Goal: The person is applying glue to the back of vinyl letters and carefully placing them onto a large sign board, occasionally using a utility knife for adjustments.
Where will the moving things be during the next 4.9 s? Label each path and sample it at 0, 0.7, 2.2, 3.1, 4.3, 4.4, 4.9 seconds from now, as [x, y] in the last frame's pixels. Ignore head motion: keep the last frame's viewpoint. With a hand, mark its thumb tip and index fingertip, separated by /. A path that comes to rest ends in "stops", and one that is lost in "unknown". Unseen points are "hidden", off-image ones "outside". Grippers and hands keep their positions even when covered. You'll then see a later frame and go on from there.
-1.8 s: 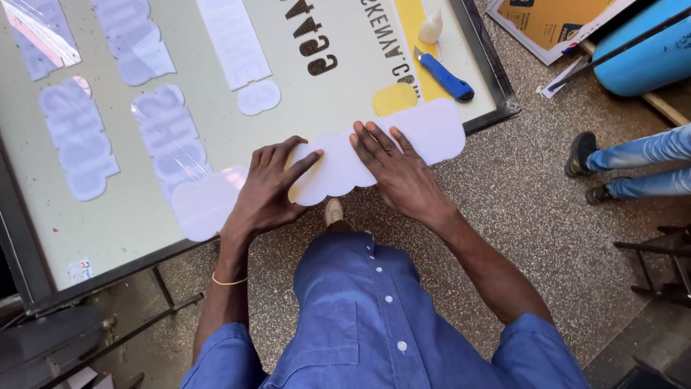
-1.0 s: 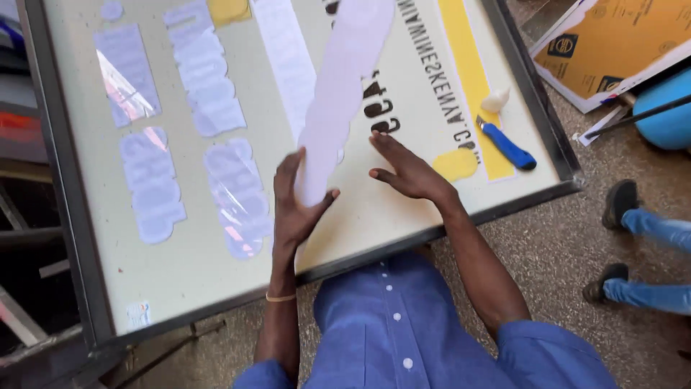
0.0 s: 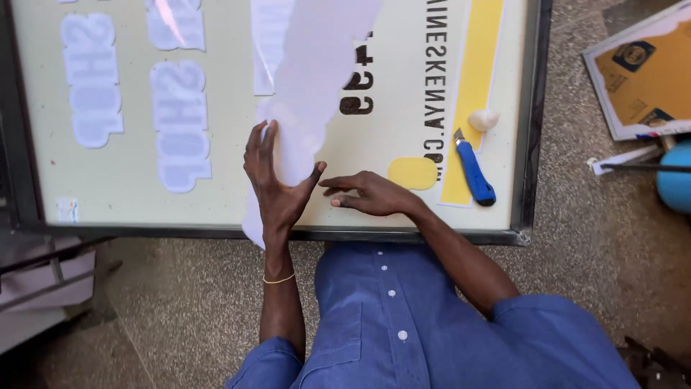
long yellow and white letter cutout: [308, 86] [267, 49] [306, 44] [330, 72] [333, 83] stops
blue utility knife: [474, 170] [474, 170] [412, 121] [398, 105] [395, 85] [393, 81] [379, 84]
left hand: [325, 164]/[274, 120] [300, 109]/[252, 71] [288, 88]/[313, 77] [322, 101]/[338, 90] [325, 99]/[346, 88] stops
right hand: [331, 201]/[318, 187] [404, 154]/[400, 134] [416, 98]/[414, 87] [401, 95]/[418, 89] [374, 75]/[381, 92] [371, 73]/[383, 102] [356, 79]/[366, 88]

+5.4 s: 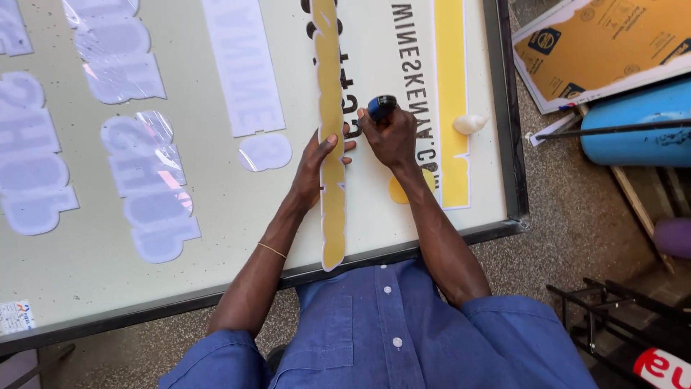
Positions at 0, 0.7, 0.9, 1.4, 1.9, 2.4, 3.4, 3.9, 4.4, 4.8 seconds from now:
long yellow and white letter cutout: [330, 113] [331, 114] [331, 115] [330, 115] [331, 119] [315, 124] [287, 94] [334, 117] [374, 182] [420, 207]
blue utility knife: [379, 108] [377, 112] [370, 118] [378, 110] [375, 110] [380, 120] [482, 174] [474, 182] stops
left hand: [334, 135]/[340, 122] [334, 134]/[340, 121] [335, 133]/[342, 121] [335, 133]/[337, 119] [335, 134]/[338, 120] [281, 117]/[335, 110] [262, 140]/[311, 115] [307, 125]/[349, 101] [347, 202]/[401, 174] [385, 218]/[441, 196]
right hand: [361, 110]/[377, 126] [357, 112]/[372, 121] [351, 119]/[364, 120] [357, 113]/[372, 123] [353, 113]/[373, 126] [363, 117]/[374, 108] [460, 187]/[491, 163] [468, 210]/[480, 186] [417, 304]/[425, 260] [428, 296]/[452, 237]

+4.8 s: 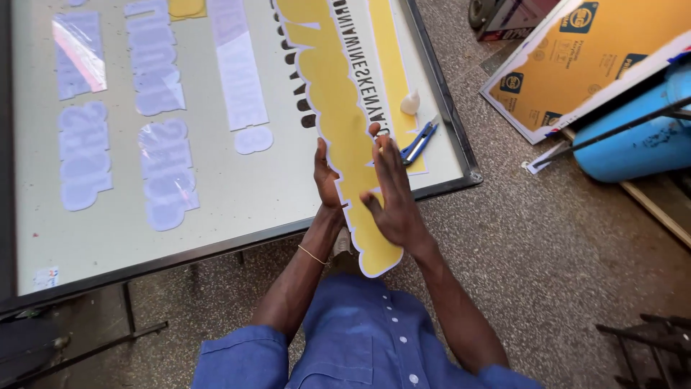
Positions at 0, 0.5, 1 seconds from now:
long yellow and white letter cutout: [341, 121] [294, 111] [288, 100]
left hand: [321, 140]/[364, 122] [296, 128]/[320, 111] [290, 131]/[317, 100]
right hand: [358, 194]/[373, 146] [299, 143]/[290, 105] [338, 164]/[319, 134]

